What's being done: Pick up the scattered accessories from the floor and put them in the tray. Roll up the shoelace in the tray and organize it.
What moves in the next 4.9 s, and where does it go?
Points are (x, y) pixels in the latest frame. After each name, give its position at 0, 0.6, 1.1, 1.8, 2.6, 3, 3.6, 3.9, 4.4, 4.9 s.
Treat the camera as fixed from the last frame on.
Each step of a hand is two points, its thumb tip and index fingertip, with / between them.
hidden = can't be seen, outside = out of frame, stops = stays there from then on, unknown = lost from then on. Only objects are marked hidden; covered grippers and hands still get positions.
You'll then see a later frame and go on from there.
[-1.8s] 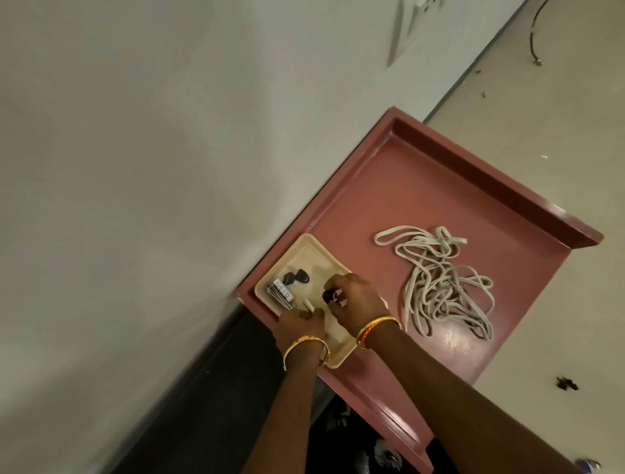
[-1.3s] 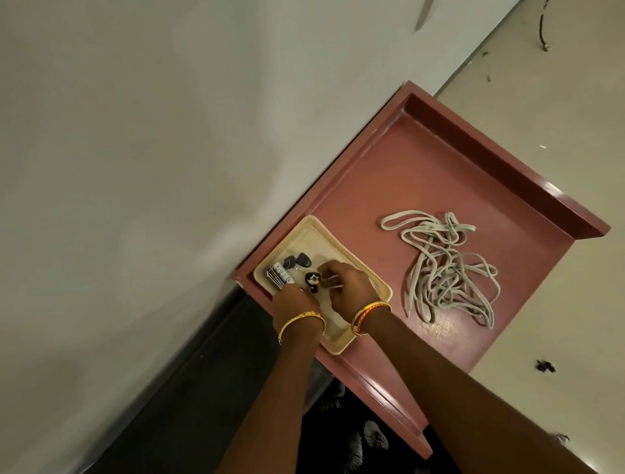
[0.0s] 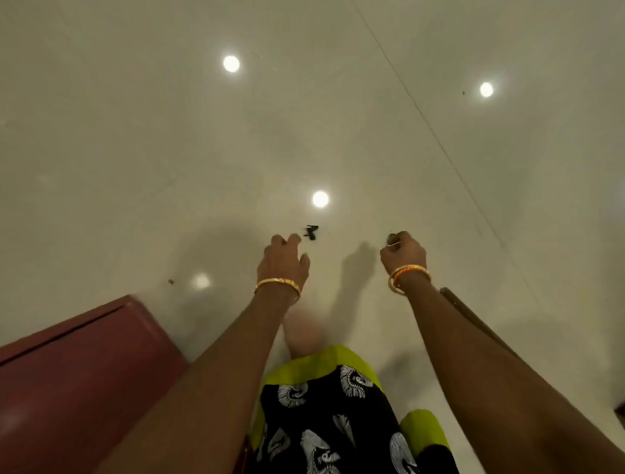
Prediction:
small black claw clip: (311, 232) (313, 232) (259, 246) outside outside outside outside stops
blue keychain: hidden (393, 243) (375, 237) outside outside outside outside stops
left hand: (304, 251)/(297, 235) (314, 239)/(310, 227) (270, 239)/(267, 244) outside outside outside outside outside unknown
right hand: (388, 246)/(389, 243) (387, 245)/(392, 243) (372, 231)/(364, 231) unknown

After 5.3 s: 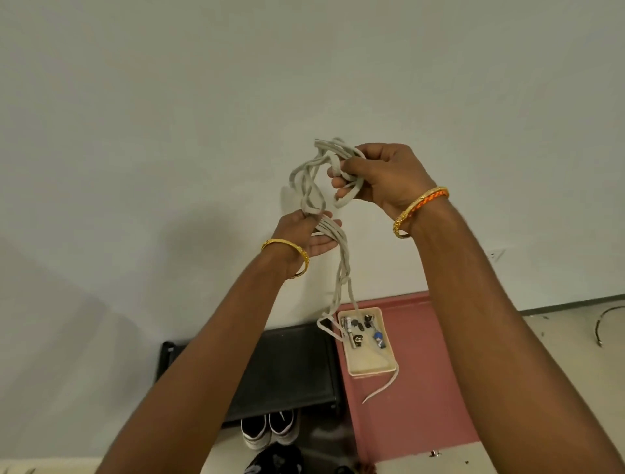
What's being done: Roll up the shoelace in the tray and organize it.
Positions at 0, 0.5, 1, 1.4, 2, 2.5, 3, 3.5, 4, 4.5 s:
off-white shoelace: (322, 181) (455, 249) (483, 263) (359, 196) (210, 171) (192, 72) (227, 3) outside outside outside
off-white shoelace: (341, 293) (407, 340) (423, 365) (423, 365) (423, 365) hidden hidden hidden hidden hidden
left hand: (324, 217)/(333, 220) (429, 274)/(427, 264) (507, 256)/(506, 244) (399, 139)/(399, 155) (238, 82)/(263, 113) (187, 2)/(195, 41) outside/(223, 6) outside/(233, 18) outside (224, 4)/(242, 54)
right hand: (346, 167)/(341, 166) (473, 210)/(474, 224) (524, 168)/(512, 175) (458, 155)/(459, 156) (252, 14)/outside (267, 61)/(251, 46) outside outside outside outside

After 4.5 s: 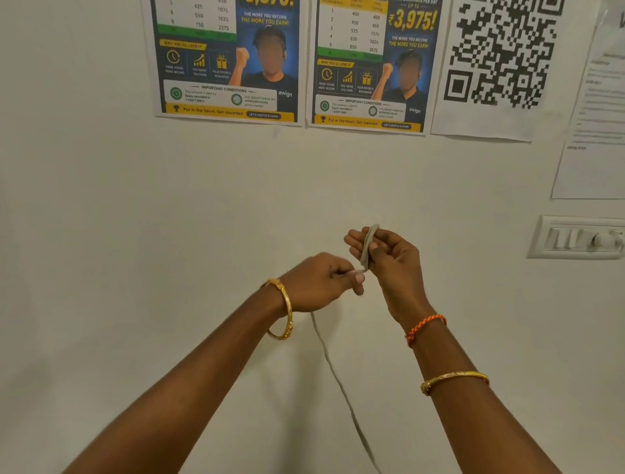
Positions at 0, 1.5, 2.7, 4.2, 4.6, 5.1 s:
off-white shoelace: (368, 248) (353, 269) (348, 283) (367, 254) (347, 273) (372, 246)
left hand: (363, 272)/(363, 291) (347, 239)/(338, 251) (342, 241)/(333, 253) (364, 288)/(367, 312) (347, 251)/(335, 261) (356, 274)/(361, 296)
right hand: (372, 244)/(361, 230) (358, 258)/(340, 261) (353, 265)/(330, 278) (378, 233)/(358, 235) (351, 253)/(338, 281) (387, 226)/(363, 228)

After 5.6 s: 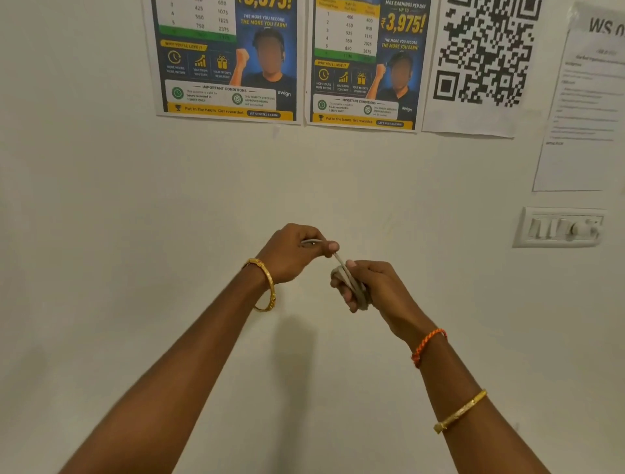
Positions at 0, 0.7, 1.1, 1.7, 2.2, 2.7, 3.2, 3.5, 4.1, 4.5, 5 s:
off-white shoelace: (352, 285) (361, 255) (353, 302) (357, 347) outside outside outside outside outside stops
left hand: (340, 241)/(330, 255) (352, 292)/(356, 316) (328, 258)/(326, 278) (343, 334)/(356, 338) outside outside outside outside outside outside outside
right hand: (349, 260)/(333, 286) (367, 240)/(349, 242) (354, 271)/(338, 304) (361, 315)/(359, 346) (383, 451)/(386, 468) outside outside outside outside outside (479, 462)/(474, 465)

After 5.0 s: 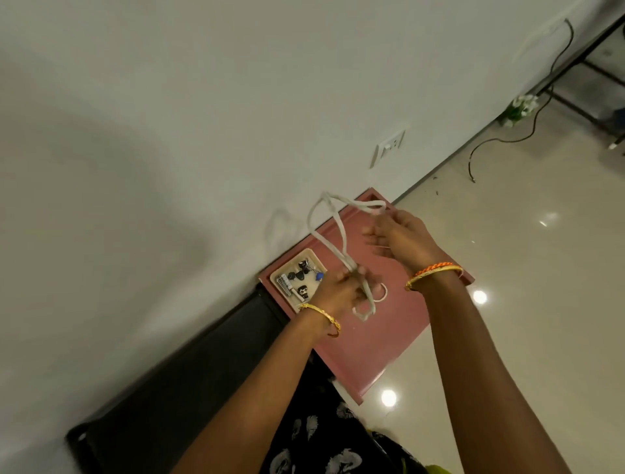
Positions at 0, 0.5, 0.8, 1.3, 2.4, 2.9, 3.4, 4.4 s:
off-white shoelace: (340, 244) (143, 337) outside hidden outside hidden hidden hidden
left hand: (368, 272)/(373, 280) (57, 250)/(90, 263) outside outside outside unknown
right hand: (371, 216)/(365, 220) (239, 341)/(231, 340) (168, 348)/(164, 359) outside outside unknown

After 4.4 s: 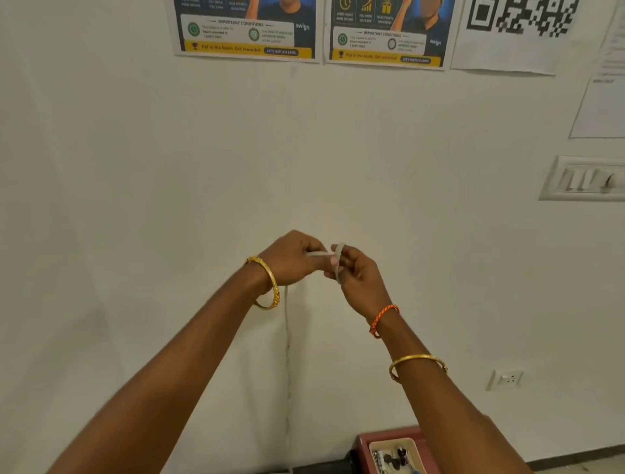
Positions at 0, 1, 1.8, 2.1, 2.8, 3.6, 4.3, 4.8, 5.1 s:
off-white shoelace: (338, 262) (331, 280) (347, 265) (331, 279) (347, 253) (349, 212) (332, 231) (342, 207) (325, 237)
left hand: (340, 255)/(334, 268) (334, 251)/(323, 262) (336, 269)/(333, 286) (328, 237)/(322, 254) (341, 245)/(335, 263) (334, 228)/(341, 246) (323, 201)/(320, 218) (332, 240)/(332, 260) (315, 197)/(310, 213)
right hand: (339, 266)/(329, 249) (336, 287)/(322, 275) (342, 266)/(338, 253) (333, 274)/(314, 273) (342, 251)/(332, 246) (349, 208)/(335, 193) (338, 237)/(316, 228) (343, 207)/(331, 196) (327, 225)/(310, 237)

